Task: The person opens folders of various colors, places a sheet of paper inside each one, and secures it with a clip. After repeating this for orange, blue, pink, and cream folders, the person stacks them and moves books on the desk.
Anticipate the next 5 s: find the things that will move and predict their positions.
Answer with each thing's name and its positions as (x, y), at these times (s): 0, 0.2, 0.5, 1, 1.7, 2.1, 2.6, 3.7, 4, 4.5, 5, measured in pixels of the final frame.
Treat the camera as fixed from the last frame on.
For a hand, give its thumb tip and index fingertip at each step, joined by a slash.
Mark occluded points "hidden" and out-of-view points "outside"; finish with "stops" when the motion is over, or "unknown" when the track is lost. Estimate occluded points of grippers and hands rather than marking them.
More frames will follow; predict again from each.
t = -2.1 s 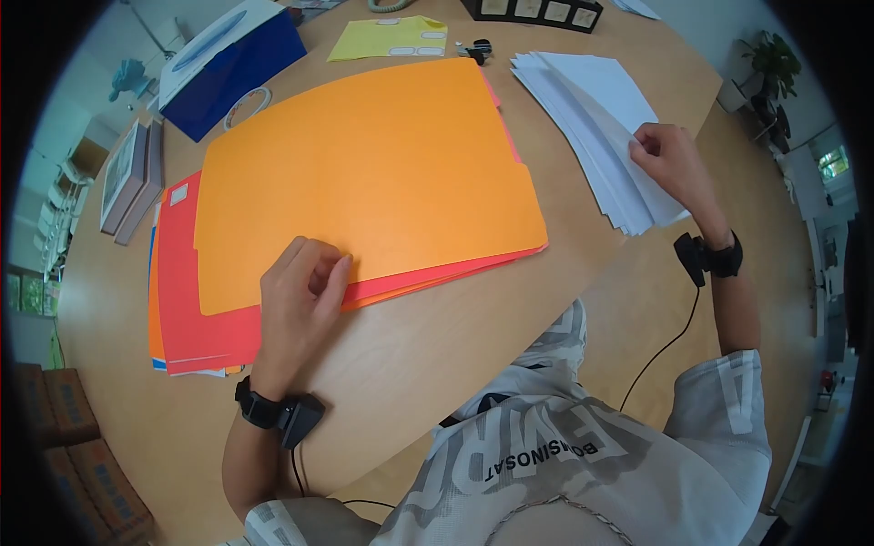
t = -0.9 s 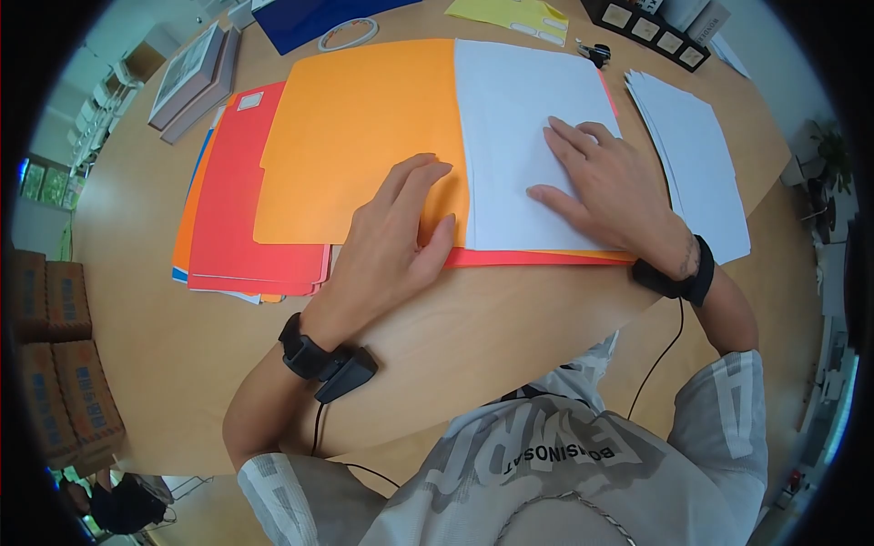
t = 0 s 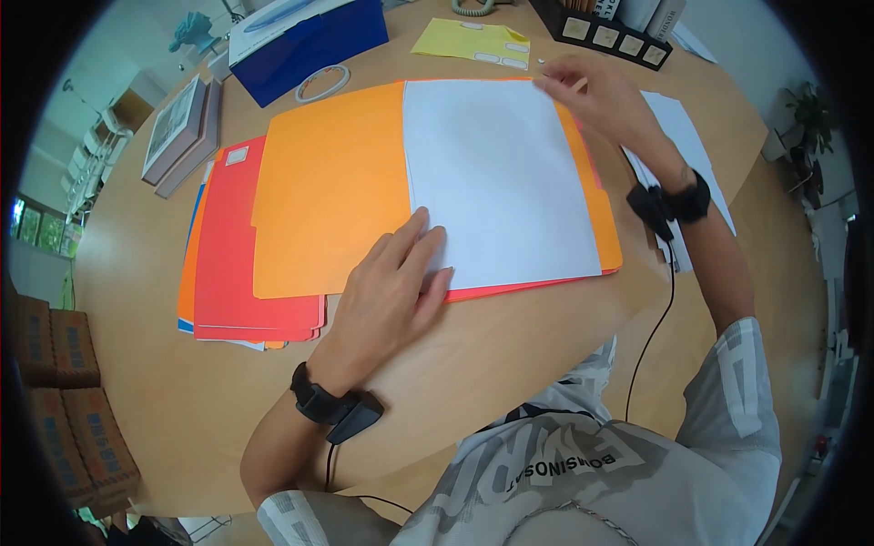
orange folder: (407, 188) (407, 188) (407, 188) (407, 188) (407, 188) (407, 188) (407, 188) (509, 164) (497, 178) stops
small black stapler: (559, 75) (558, 75) (551, 54) (425, 68) (436, 64) (504, 51) (561, 66) (561, 75) stops
left hand: (441, 274)/(436, 235) (439, 273)/(434, 233) (438, 275)/(433, 236) (439, 274)/(435, 234) (440, 274)/(435, 233) (440, 274)/(437, 235) (429, 268)/(433, 231) (475, 327)/(502, 316) (436, 278)/(439, 226) (443, 288)/(443, 233) (437, 282)/(441, 234)
right hand: (535, 91)/(548, 80) (544, 60)/(558, 44) (540, 55)/(544, 58) (415, 62)/(423, 60) (423, 60)/(429, 56) (491, 48)/(501, 42) (529, 68)/(536, 55) (595, 103)/(581, 92) (598, 57)/(584, 52) (470, 66)/(483, 69) (445, 121)/(432, 96)

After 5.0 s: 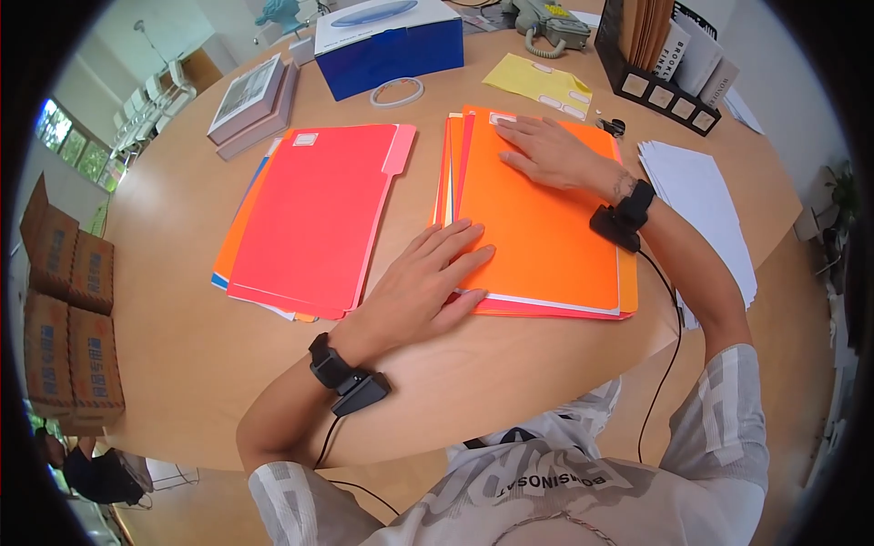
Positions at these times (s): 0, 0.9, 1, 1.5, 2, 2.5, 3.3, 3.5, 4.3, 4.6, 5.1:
orange folder: (541, 216) (367, 188) (323, 198) (291, 259) stops
red folder with pink interior: (519, 308) (519, 308) (519, 308) (519, 308) (541, 228) (442, 196) (465, 202) stops
white paper sheet: (546, 304) (354, 312) (314, 300) hidden hidden hidden hidden hidden hidden hidden hidden
white paper sheet: hidden hidden hidden hidden hidden hidden (696, 224) (696, 227) (622, 248) (554, 230) (536, 221)
left hand: (473, 293)/(485, 251) (271, 201)/(273, 196) (244, 208)/(246, 204) (518, 300)/(523, 247) (534, 258)/(524, 242) (366, 230)/(375, 243) (477, 283)/(479, 250) (479, 285)/(482, 253) (476, 274)/(480, 246) (466, 256)/(470, 223) (453, 248)/(456, 223)
right hand: (505, 152)/(498, 126) (596, 182)/(588, 156) (609, 185)/(603, 164) (613, 191)/(601, 181) (634, 174)/(616, 168) (601, 218)/(595, 188) (687, 242)/(691, 239) (690, 236)/(693, 240) (588, 178)/(609, 187) (489, 167)/(513, 180) (515, 223)/(506, 179)

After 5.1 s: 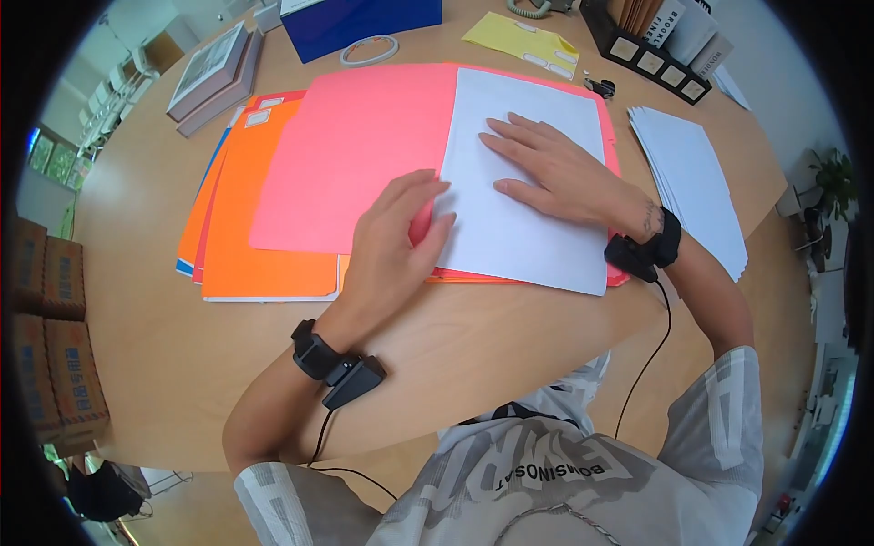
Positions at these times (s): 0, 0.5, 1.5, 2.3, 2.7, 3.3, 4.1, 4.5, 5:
red folder with pink interior: (434, 160) (434, 160) (434, 160) (434, 160) (434, 160) (434, 160) (434, 160) (418, 165) (539, 155)
small black stapler: (601, 87) (601, 87) (601, 88) (468, 43) (471, 52) (595, 63) (615, 93) stops
left hand: (437, 212)/(440, 184) (458, 240)/(455, 206) (458, 242)/(463, 207) (460, 242)/(467, 207) (463, 242)/(466, 206) (462, 241)/(469, 207) (428, 244)/(442, 196) (345, 240)/(371, 203) (515, 335)/(525, 330)
right hand: (504, 184)/(492, 136) (497, 175)/(481, 130) (596, 90)/(607, 85) (467, 31)/(468, 41) (462, 44)/(472, 48) (586, 52)/(592, 56) (534, 175)/(518, 134) (532, 174)/(518, 134) (585, 137)/(573, 118)

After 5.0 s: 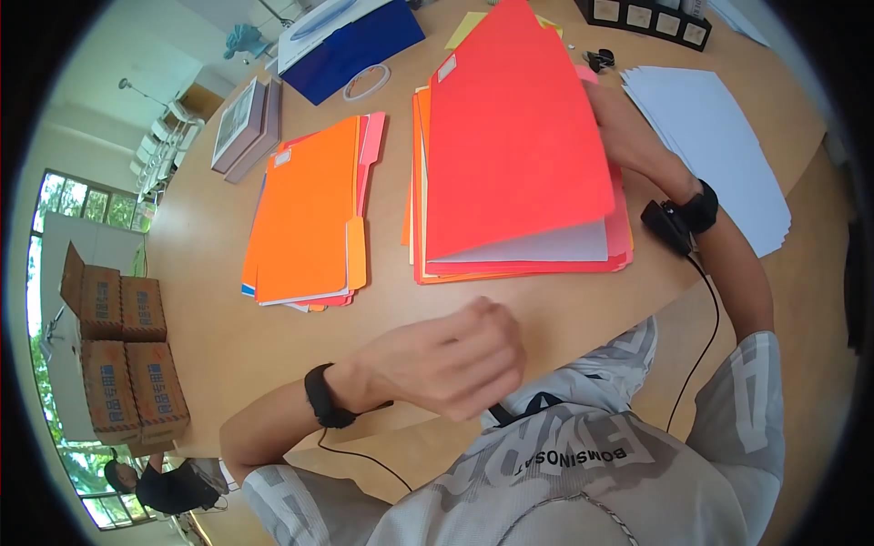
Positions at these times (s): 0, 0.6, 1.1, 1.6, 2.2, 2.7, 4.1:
red folder with pink interior: (516, 147) (499, 170) (319, 209) (283, 244) stops
red folder with pink interior: hidden hidden (524, 178) (524, 178) (499, 179) (450, 173) (456, 174)
white paper sheet: (553, 246) (501, 264) (328, 295) hidden hidden hidden hidden
left hand: (482, 324)/(491, 319) (428, 194)/(399, 212) (256, 240)/(257, 235) (515, 269)/(521, 207) (429, 183)/(436, 193) (424, 272)/(403, 294) (437, 240)/(418, 251)
right hand: (559, 118)/(548, 101) (579, 180)/(565, 149) (598, 172)/(588, 133) (598, 171)/(586, 136) (609, 190)/(593, 150) (603, 221)/(591, 188) (673, 129)/(690, 152)

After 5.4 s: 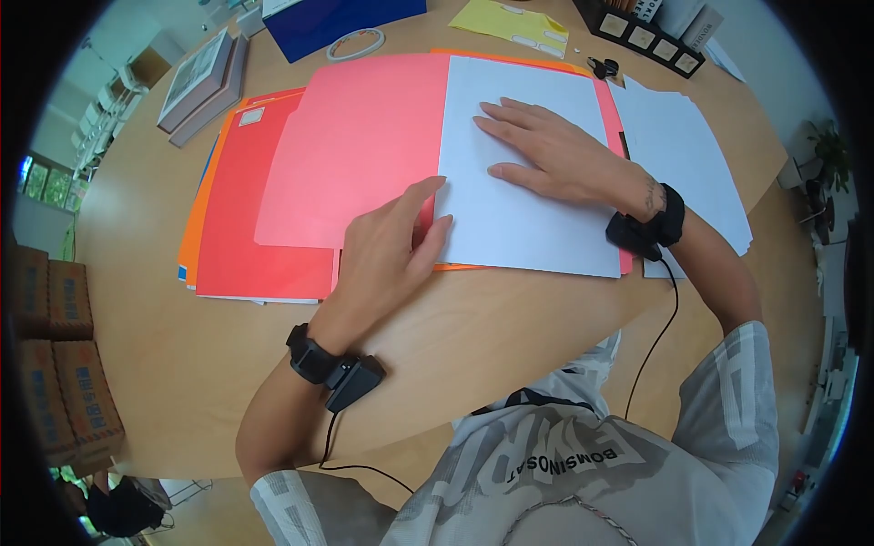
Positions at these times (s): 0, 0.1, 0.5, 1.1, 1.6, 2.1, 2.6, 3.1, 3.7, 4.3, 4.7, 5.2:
red folder with pink interior: (434, 158) (434, 158) (434, 158) (434, 158) (434, 158) (434, 158) (434, 158) (434, 158) (434, 158) (426, 153) (467, 148) (512, 164)
white paper sheet: (527, 167) (527, 166) (532, 163) (539, 163) (539, 163) (539, 163) (539, 163) (539, 163) (539, 163) (539, 163) (539, 163) (539, 270)
small black stapler: (604, 68) (604, 68) (604, 68) (604, 68) (599, 66) (486, 31) (493, 37) (591, 56) (597, 62) stops
left hand: (441, 221)/(436, 182) (443, 224)/(439, 186) (448, 229)/(445, 193) (446, 228)/(447, 192) (445, 229)/(447, 193) (447, 230)/(446, 194) (446, 230)/(445, 197) (449, 229)/(448, 193) (442, 233)/(443, 200) (357, 228)/(386, 195) (495, 311)/(509, 304) (433, 197)/(392, 213)
right hand: (500, 169)/(488, 120) (500, 168)/(485, 119) (504, 166)/(489, 118) (541, 123)/(536, 97) (591, 64)/(611, 73) (481, 24)/(486, 35) (480, 38)/(488, 40) (581, 49)/(594, 51) (522, 149)/(504, 108) (519, 148)/(503, 108) (525, 153)/(506, 110) (602, 168)/(586, 143)

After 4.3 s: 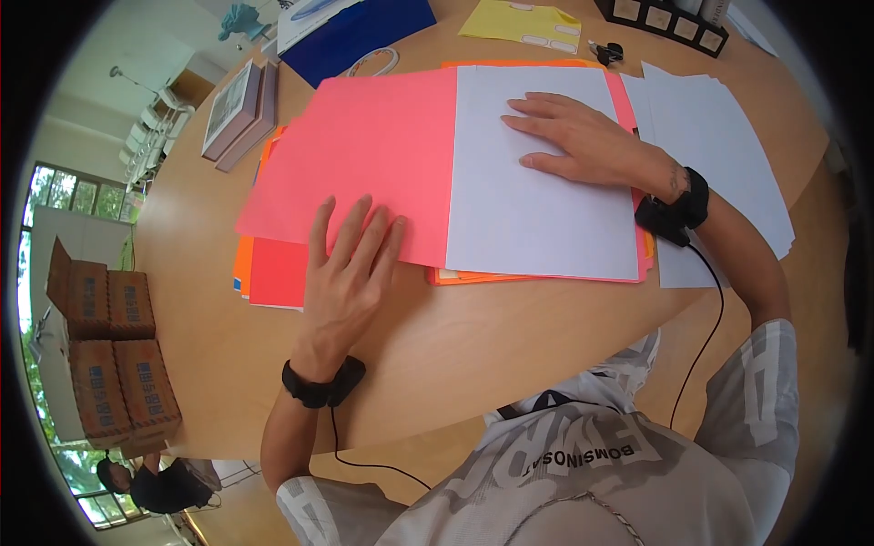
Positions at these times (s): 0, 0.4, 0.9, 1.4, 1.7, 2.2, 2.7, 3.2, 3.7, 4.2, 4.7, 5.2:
red folder with pink interior: (449, 167) (483, 164) (535, 172) (437, 143) (317, 202) (306, 149) (534, 178) (525, 174) (479, 180) (329, 206) (390, 202) (390, 202)
white paper sheet: (542, 177) (542, 177) (559, 277) hidden hidden hidden hidden hidden hidden hidden hidden hidden
left hand: (375, 250)/(396, 220) (488, 325)/(502, 319) (444, 216)/(411, 232) (335, 197)/(334, 185) (249, 242)/(251, 233) (239, 230)/(241, 221) (446, 207)/(424, 223) (460, 219)/(428, 236) (379, 199)/(379, 200) (263, 255)/(260, 254) (568, 265)/(568, 195) (526, 200)/(525, 206)
right hand: (530, 158)/(511, 118) (533, 164)/(512, 121) (615, 172)/(596, 147) (643, 142)/(627, 120) (700, 179)/(693, 153) (697, 195)/(692, 170) (545, 44)/(542, 33) (509, 58)/(510, 51) (547, 59)/(533, 44) (666, 87)/(640, 91) (665, 94)/(643, 100) (661, 82)/(640, 91)

